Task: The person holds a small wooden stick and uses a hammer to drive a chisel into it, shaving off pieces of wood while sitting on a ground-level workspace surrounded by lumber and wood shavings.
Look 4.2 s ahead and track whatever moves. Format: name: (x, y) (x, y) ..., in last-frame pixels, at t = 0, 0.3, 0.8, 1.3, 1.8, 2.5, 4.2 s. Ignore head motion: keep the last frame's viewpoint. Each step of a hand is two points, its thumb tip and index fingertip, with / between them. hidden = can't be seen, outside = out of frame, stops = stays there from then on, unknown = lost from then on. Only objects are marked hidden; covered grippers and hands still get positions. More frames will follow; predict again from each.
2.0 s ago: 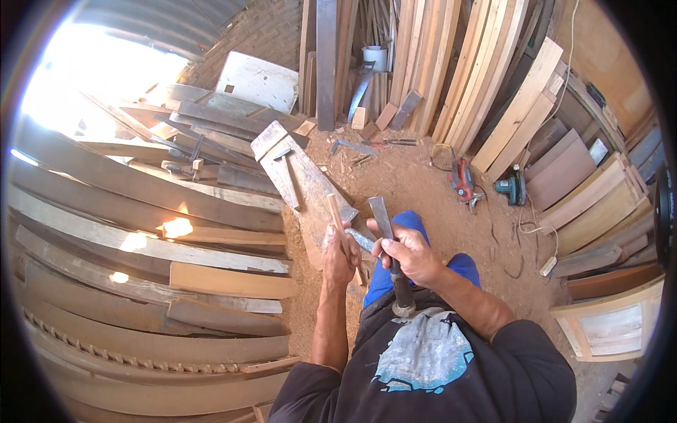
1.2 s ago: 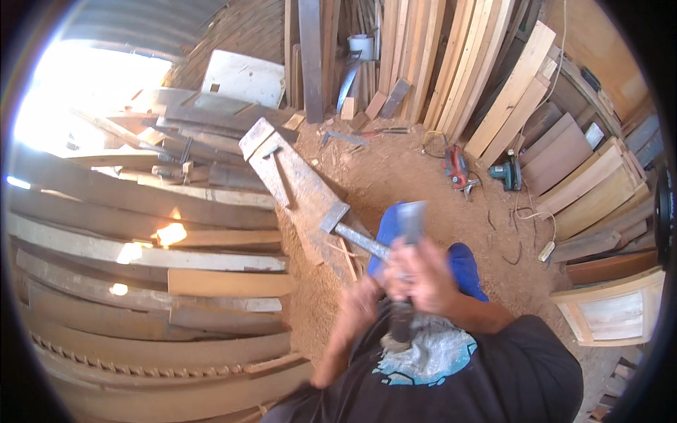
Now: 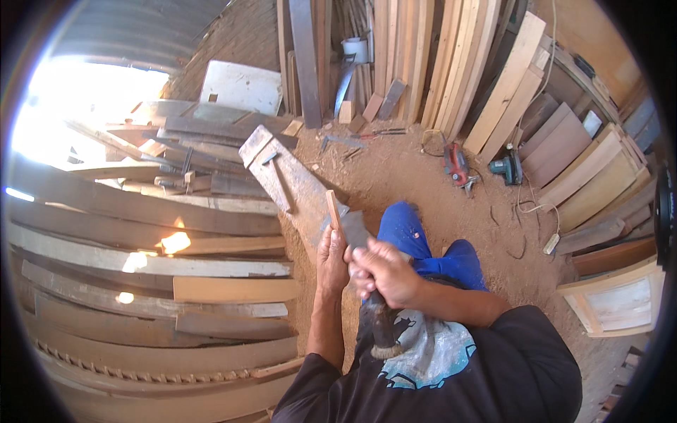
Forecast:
wide chisel with dark handle: (370, 283) (373, 294) (371, 280) (384, 294) (374, 287) (406, 275) (384, 299)
small wooden stick: (335, 219) (351, 230) (339, 215) (360, 238) (348, 206) (356, 261) (364, 222)
left hand: (331, 232)/(348, 233) (345, 248)/(355, 249) (331, 230)/(348, 229) (359, 268)/(366, 271) (333, 225)/(355, 226) (356, 272)/(363, 278) (348, 241)/(367, 248)
right hand: (356, 250)/(353, 260) (360, 270)/(356, 281) (357, 244)/(352, 251) (378, 264)/(374, 272) (361, 253)/(357, 261) (397, 238)/(389, 247) (370, 274)/(366, 284)

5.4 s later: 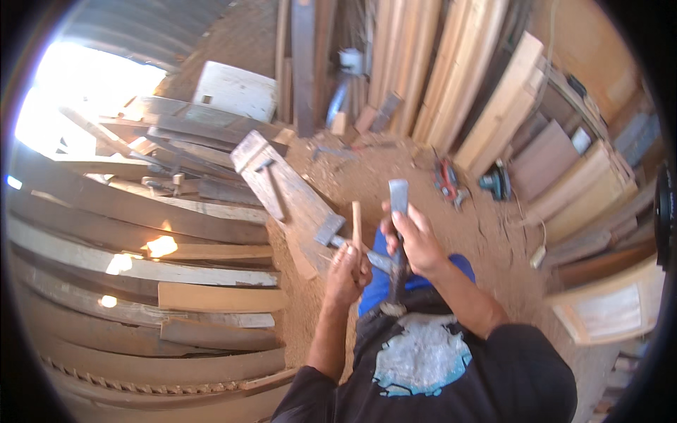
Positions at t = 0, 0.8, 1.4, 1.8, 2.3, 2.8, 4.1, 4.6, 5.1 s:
wide chisel with dark handle: (398, 247) (365, 268) (372, 261) (373, 263) (361, 267) (396, 307) (439, 258) (406, 279) (449, 290)
small wooden stick: (357, 232) (327, 228) (326, 204) (327, 203) (341, 201) (367, 235) (382, 259) (373, 240) (380, 309)
left hand: (350, 246)/(367, 250) (326, 237)/(340, 240) (323, 214)/(335, 218) (326, 212)/(338, 215) (327, 218)/(349, 226) (354, 265)/(367, 271) (373, 276)/(381, 285) (366, 250)/(379, 252) (372, 307)/(370, 309)
right hand: (396, 214)/(386, 214) (353, 247)/(351, 247) (362, 242)/(362, 242) (368, 240)/(365, 240) (355, 235)/(348, 238) (392, 278)/(382, 283) (429, 235)/(423, 234) (408, 239)/(397, 239) (450, 261)/(438, 269)

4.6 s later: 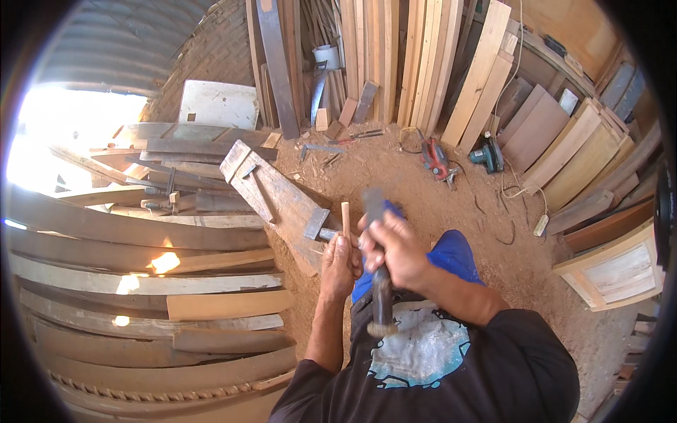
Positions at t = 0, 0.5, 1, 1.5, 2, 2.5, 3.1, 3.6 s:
wide chisel with dark handle: (379, 263) (418, 270) (366, 293) (418, 241) (394, 233) (365, 292) (360, 286) (405, 271)
small wooden stick: (347, 229) (364, 296) (337, 229) (349, 263) (365, 237) (346, 215) (331, 200) (381, 261)
left hand: (340, 240)/(355, 240) (354, 295)/(356, 298) (331, 241)/(342, 234) (346, 273)/(361, 274) (351, 254)/(371, 261) (333, 241)/(342, 238) (322, 224)/(336, 237) (356, 276)/(360, 285)
right hand: (374, 224)/(364, 225) (413, 240)/(404, 250) (346, 262)/(342, 270) (405, 223)/(400, 224) (379, 209)/(372, 210) (349, 259)/(344, 268) (347, 247)/(342, 254) (390, 249)/(382, 261)

